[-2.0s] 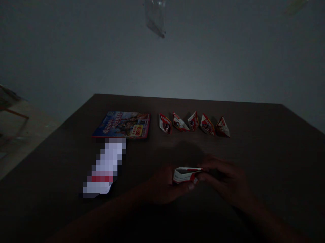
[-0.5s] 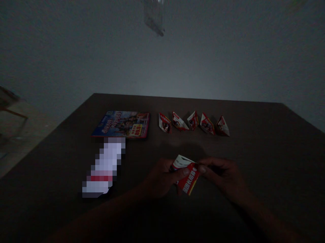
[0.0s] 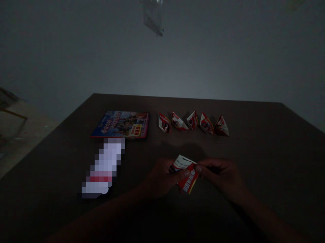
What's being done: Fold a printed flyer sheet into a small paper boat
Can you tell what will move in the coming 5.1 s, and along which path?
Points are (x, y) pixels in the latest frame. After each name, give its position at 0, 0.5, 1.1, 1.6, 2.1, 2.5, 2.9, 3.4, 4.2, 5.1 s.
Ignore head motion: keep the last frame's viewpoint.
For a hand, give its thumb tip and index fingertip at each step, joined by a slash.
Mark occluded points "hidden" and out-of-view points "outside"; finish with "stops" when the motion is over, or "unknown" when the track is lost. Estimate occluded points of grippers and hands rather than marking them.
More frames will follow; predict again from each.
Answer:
red and white folded flyer sheet: (186, 173) (190, 163) (191, 161) (191, 163) (186, 160) (187, 159) (192, 153) (192, 151) (189, 162) (189, 168)
left hand: (191, 173)/(190, 176) (186, 162)/(187, 169) (182, 172)/(180, 146) (181, 169)/(190, 163) (178, 169)/(187, 163) (181, 168)/(188, 164) (180, 164)/(183, 160) (177, 161)/(178, 160) (187, 176)/(183, 153) (186, 174)/(183, 169)
right hand: (195, 169)/(193, 171) (202, 159)/(201, 165) (204, 157)/(203, 163) (200, 159)/(199, 163) (210, 157)/(203, 149) (202, 168)/(200, 165) (206, 162)/(207, 161) (208, 159)/(209, 158) (205, 172)/(206, 172) (205, 175)/(205, 177)

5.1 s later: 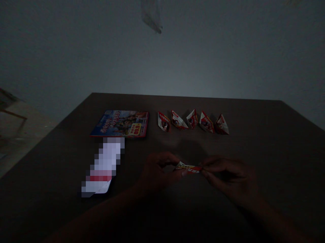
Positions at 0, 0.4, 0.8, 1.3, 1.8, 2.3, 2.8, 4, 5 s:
red and white folded flyer sheet: (189, 167) (190, 169) (189, 169) (183, 172) (186, 185) (189, 193) (188, 193) (189, 186) (187, 177)
left hand: (185, 173)/(183, 168) (186, 173)/(181, 171) (186, 170)/(180, 170) (193, 180)/(186, 184) (195, 179)/(187, 182) (197, 177)/(188, 187) (195, 174)/(184, 186) (192, 168)/(184, 182) (187, 161)/(182, 177)
right hand: (205, 174)/(205, 175) (206, 175)/(206, 177) (205, 172)/(207, 175) (198, 175)/(204, 168) (200, 170)/(205, 187) (200, 170)/(209, 190) (197, 173)/(201, 194) (193, 178)/(198, 199) (189, 188)/(202, 207)

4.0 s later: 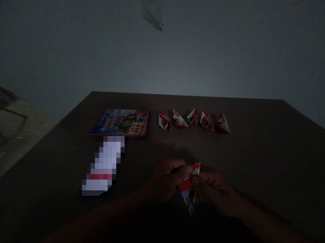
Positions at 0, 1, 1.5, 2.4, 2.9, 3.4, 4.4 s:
red and white folded flyer sheet: (189, 186) (187, 176) (185, 169) (186, 185) (186, 189) (187, 186) (191, 176)
left hand: (193, 168)/(185, 182) (187, 161)/(182, 177) (184, 155)/(181, 171) (194, 187)/(191, 194) (197, 188)/(195, 196) (197, 182)/(196, 193) (191, 170)/(191, 177)
right hand: (193, 178)/(199, 198) (190, 188)/(203, 206) (189, 189)/(205, 206) (200, 179)/(204, 189) (199, 181)/(207, 193) (196, 178)/(196, 185) (198, 168)/(199, 175)

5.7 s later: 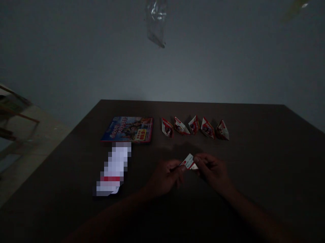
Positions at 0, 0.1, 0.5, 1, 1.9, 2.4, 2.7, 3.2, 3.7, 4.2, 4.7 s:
red and white folded flyer sheet: (188, 163) (187, 163) (186, 165) (181, 164) (177, 164) (181, 164) (183, 166) (182, 165) (185, 165) (184, 167) (183, 167)
left hand: (186, 168)/(189, 172) (185, 167)/(187, 173) (180, 166)/(184, 164) (178, 160)/(183, 163) (171, 158)/(172, 154) (171, 161)/(178, 157) (176, 168)/(184, 165) (177, 167)/(181, 162) (181, 179)/(187, 165) (184, 182)/(188, 175) (184, 177)/(185, 173)
right hand: (194, 159)/(192, 162) (194, 160)/(191, 163) (192, 161)/(191, 166) (189, 166)/(187, 158) (187, 178)/(182, 171) (193, 173)/(183, 167) (194, 173)/(186, 166) (190, 171)/(186, 168) (192, 175)/(186, 166) (190, 177)/(185, 169) (188, 177)/(183, 173)

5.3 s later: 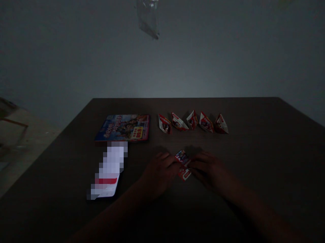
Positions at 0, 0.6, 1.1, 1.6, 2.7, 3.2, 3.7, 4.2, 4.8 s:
red and white folded flyer sheet: (183, 165) (184, 167) (184, 169) (185, 170) stops
left hand: (179, 170)/(182, 168) (177, 167)/(175, 166) (176, 163)/(173, 166) (177, 164)/(174, 165) (176, 163)/(175, 159) (182, 165)/(184, 155) stops
right hand: (191, 170)/(185, 169) (192, 166)/(189, 166) (190, 162)/(190, 166) (189, 161)/(190, 164) (189, 159)/(190, 163) (189, 160)/(190, 161) (188, 165)/(189, 158) (191, 165)/(191, 155) (195, 164)/(194, 154)

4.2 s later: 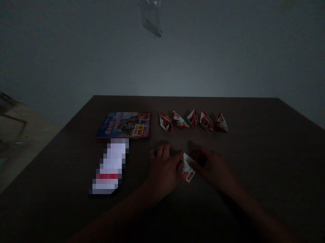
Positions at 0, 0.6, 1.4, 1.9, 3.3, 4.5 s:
red and white folded flyer sheet: (186, 167) (187, 168) (185, 167) (184, 167) (183, 167) (188, 158)
left hand: (182, 163)/(184, 153) (181, 163)/(184, 152) (171, 162)/(183, 153) (168, 164)/(182, 153) (184, 177)/(184, 161) (170, 169)/(178, 146)
right hand: (191, 162)/(190, 153) (195, 161)/(194, 151) (197, 162)/(195, 157) (200, 162)/(199, 161) (198, 163)/(192, 158) (198, 155)/(195, 150)

